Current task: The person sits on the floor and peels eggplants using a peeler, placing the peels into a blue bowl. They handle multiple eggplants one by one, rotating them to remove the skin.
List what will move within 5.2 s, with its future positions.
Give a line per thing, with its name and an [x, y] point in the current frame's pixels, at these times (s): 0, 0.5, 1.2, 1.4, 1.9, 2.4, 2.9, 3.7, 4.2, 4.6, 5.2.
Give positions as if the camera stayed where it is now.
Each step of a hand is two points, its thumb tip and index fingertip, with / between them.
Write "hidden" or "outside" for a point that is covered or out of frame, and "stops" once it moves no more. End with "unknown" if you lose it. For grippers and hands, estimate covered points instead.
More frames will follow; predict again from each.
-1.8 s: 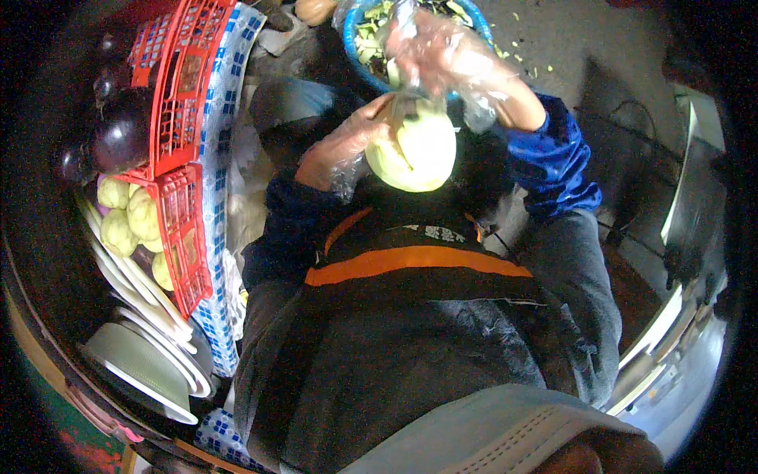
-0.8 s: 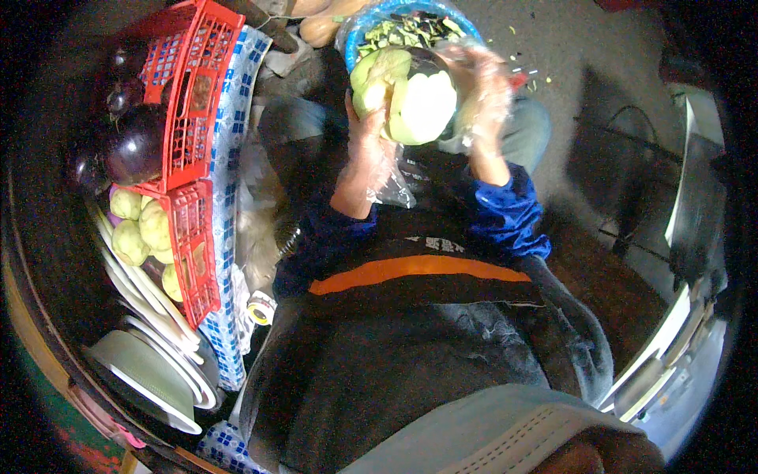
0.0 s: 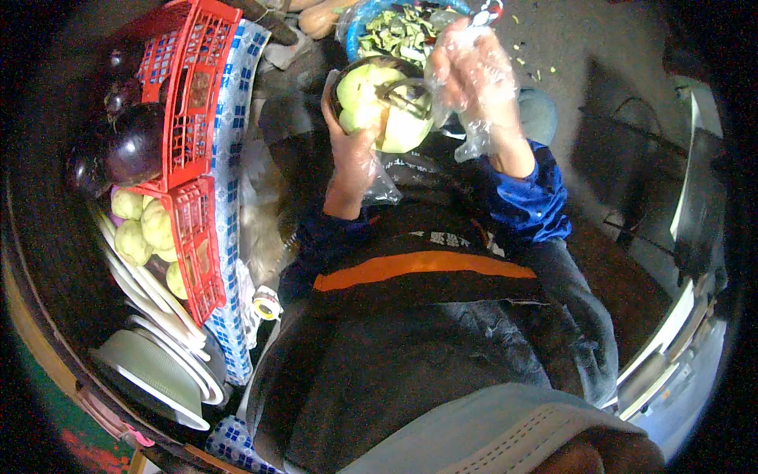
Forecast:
large round eggplant: [384, 104] [369, 103] [360, 102] [347, 108] [351, 116] [361, 116] [362, 121] [375, 131] [378, 137] [388, 136] [399, 148]
metal peeler with red trim: [436, 73] [440, 75] [425, 76] [479, 48] [471, 41] [440, 61] [466, 27] [455, 41] [447, 43] [421, 71] [457, 38]
left hand: [381, 121]/[336, 77] [354, 120]/[344, 87] [337, 114]/[332, 91] [316, 114]/[336, 85] [333, 98]/[346, 88] [338, 108]/[371, 94] [348, 111]/[367, 106] [353, 109]/[386, 101] [359, 113]/[378, 99] [369, 125]/[390, 111] [373, 137]/[395, 118]
right hand: [463, 48]/[456, 42] [467, 53]/[459, 48] [451, 49]/[448, 45] [465, 28]/[470, 27] [464, 31]/[467, 29] [446, 33]/[434, 31] [462, 15]/[454, 24] [447, 27]/[452, 27] [437, 14]/[431, 20] [434, 39]/[424, 31] [447, 20]/[450, 9]

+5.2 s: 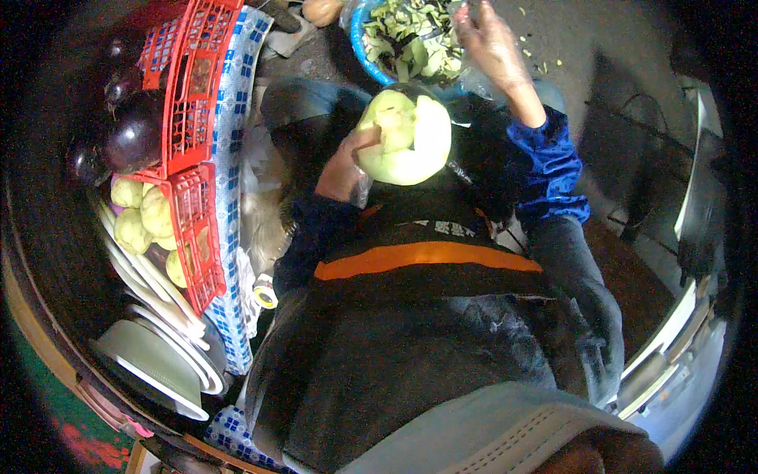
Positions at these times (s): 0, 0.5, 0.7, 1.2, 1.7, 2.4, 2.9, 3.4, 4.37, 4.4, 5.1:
large round eggplant: [404, 134] [410, 142] [416, 117] [418, 104] [407, 111] [390, 115] [401, 145] [397, 105] [402, 103] [402, 102] [395, 103]
metal peeler with red trim: [464, 24] [484, 31] [472, 68] [501, 45] [478, 61] [486, 34] [474, 35] [478, 63] [432, 72] [435, 68] [431, 59]
left hand: [377, 122]/[399, 104] [390, 141]/[399, 102] [407, 120]/[394, 86] [395, 129]/[395, 84] [387, 143]/[380, 88] [364, 115]/[389, 104] [377, 96]/[409, 93] [368, 118]/[372, 77] [383, 117]/[371, 76] [383, 117]/[369, 78] [382, 114]/[361, 80]
right hand: [454, 5]/outside [475, 19]/[479, 22] [443, 60]/[427, 63] [542, 33]/[515, 19] [500, 38]/[487, 29] [478, 13]/[478, 13] [460, 31]/[465, 30] [507, 33]/[495, 29] [438, 44]/[428, 40] [441, 37]/[430, 34] [427, 25]/[422, 27]

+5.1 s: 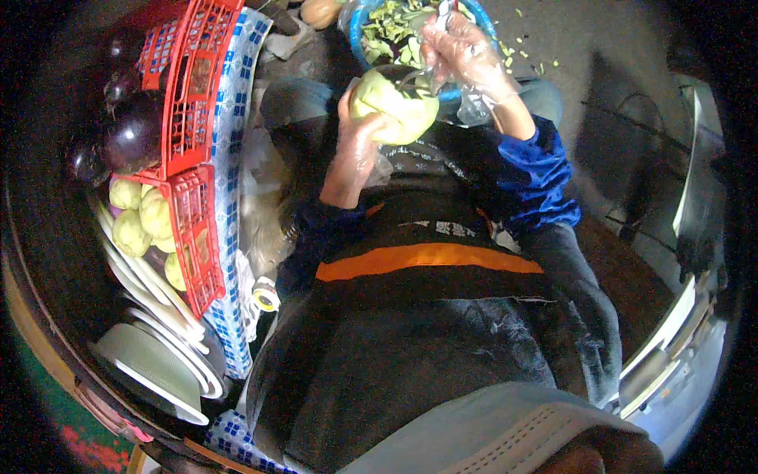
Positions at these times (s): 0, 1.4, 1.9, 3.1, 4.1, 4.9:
large round eggplant: [394, 104] [410, 126] [400, 124] [391, 146] [371, 139] [364, 110]
metal peeler with red trim: [431, 59] [415, 72] [442, 84] [454, 27] [451, 33] [438, 78]
left hand: [382, 115]/[361, 81] [391, 141]/[378, 94] [357, 110]/[383, 86] [353, 132]/[384, 105] [380, 155]/[376, 128] [413, 121]/[384, 70]
right hand: [426, 26]/[422, 28] [416, 42]/[404, 48] [451, 48]/[437, 38] [445, 19]/[443, 7] [442, 15]/[442, 8] [465, 49]/[453, 36]

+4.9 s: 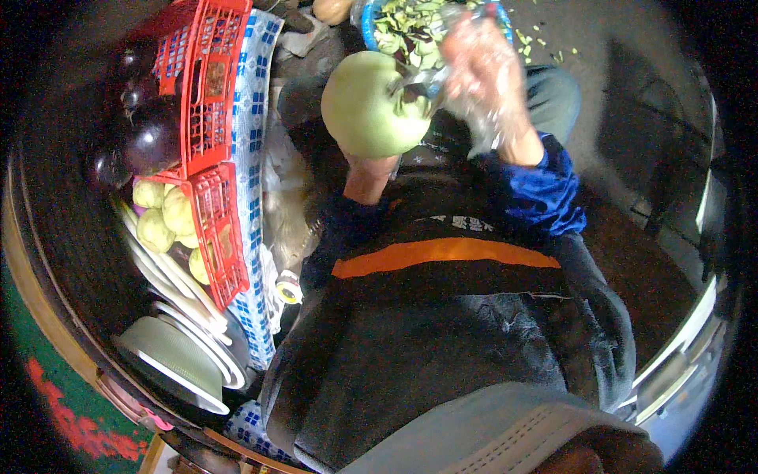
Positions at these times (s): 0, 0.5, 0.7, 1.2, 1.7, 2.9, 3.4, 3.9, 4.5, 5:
large round eggplant: [375, 104] [411, 86] [425, 88] [390, 124] [381, 126] [370, 119] [417, 99] [397, 117] [390, 122] [372, 125]
metal peeler with red trim: [448, 69] [468, 44] [496, 33] [529, 35] [508, 38] [530, 44] [487, 50] [467, 94] [451, 73] [503, 36]
left hand: [425, 113]/[392, 63] [369, 89]/[378, 62] [379, 90]/[397, 70] [378, 105]/[409, 87] [357, 113]/[390, 91] [339, 106]/[372, 78] [368, 105]/[407, 86] [368, 107]/[404, 87] [347, 112]/[380, 87] [341, 108]/[373, 84]
right hand: [472, 38]/[459, 25] [453, 37]/[424, 34] [493, 32]/[461, 18] [544, 9]/[516, 0] [524, 15]/[513, 18] [524, 31]/[512, 31] [467, 45]/[437, 40] [515, 52]/[486, 26] [485, 31]/[457, 30] [501, 18]/[489, 17]

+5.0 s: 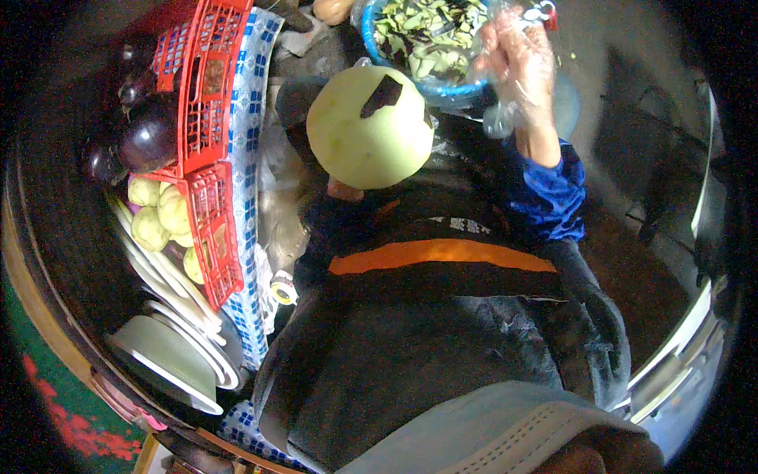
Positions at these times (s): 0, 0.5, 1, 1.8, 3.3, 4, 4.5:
large round eggplant: [370, 127] [373, 135] [366, 131] [349, 131] [196, 222] stops
metal peeler with red trim: [503, 41] [504, 40] [498, 39] [519, 29] [508, 74] [506, 75] [502, 73]
small dark eggplant with cut end: hidden hidden hidden hidden [161, 104] [156, 78] [153, 64]
left hand: [340, 109]/[372, 85] [336, 107]/[369, 83] [334, 105]/[367, 81] [326, 125]/[359, 97] [158, 194]/[141, 193] [212, 84]/[221, 63] [159, 82]/[146, 66]
right hand: [502, 23]/[490, 22] [491, 25]/[488, 24] [485, 20]/[483, 18] [512, 18]/[506, 15] [505, 55]/[505, 56] stops

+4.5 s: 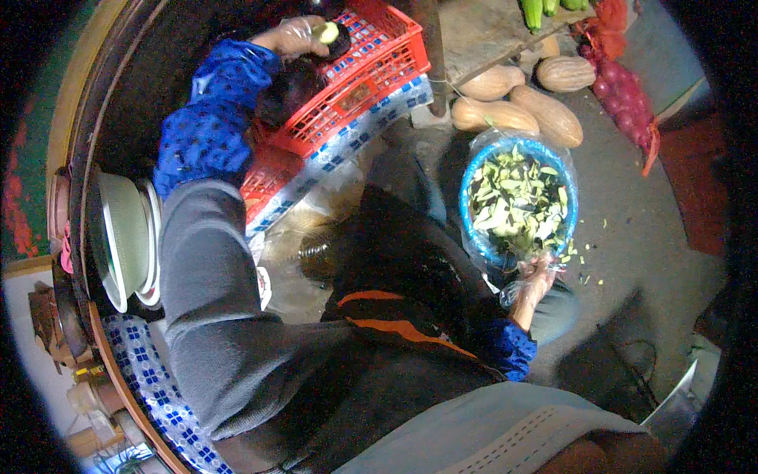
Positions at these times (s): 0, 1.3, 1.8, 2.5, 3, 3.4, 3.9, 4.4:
small dark eggplant with cut end: [330, 39] [332, 51] [332, 51] [341, 55] [345, 55] [343, 56] [379, 44] [388, 40]
left hand: [318, 50]/[321, 27] [222, 24]/[227, 37] [274, 46]/[280, 51] [329, 59]/[342, 31] [335, 59]/[354, 34] [337, 67]/[335, 60] [378, 56]/[385, 33] [390, 65]/[400, 32]
right hand: [545, 256]/[544, 257] [541, 254]/[539, 254] [541, 252]/[538, 253] [539, 253]/[535, 255] [533, 252]/[531, 251] stops

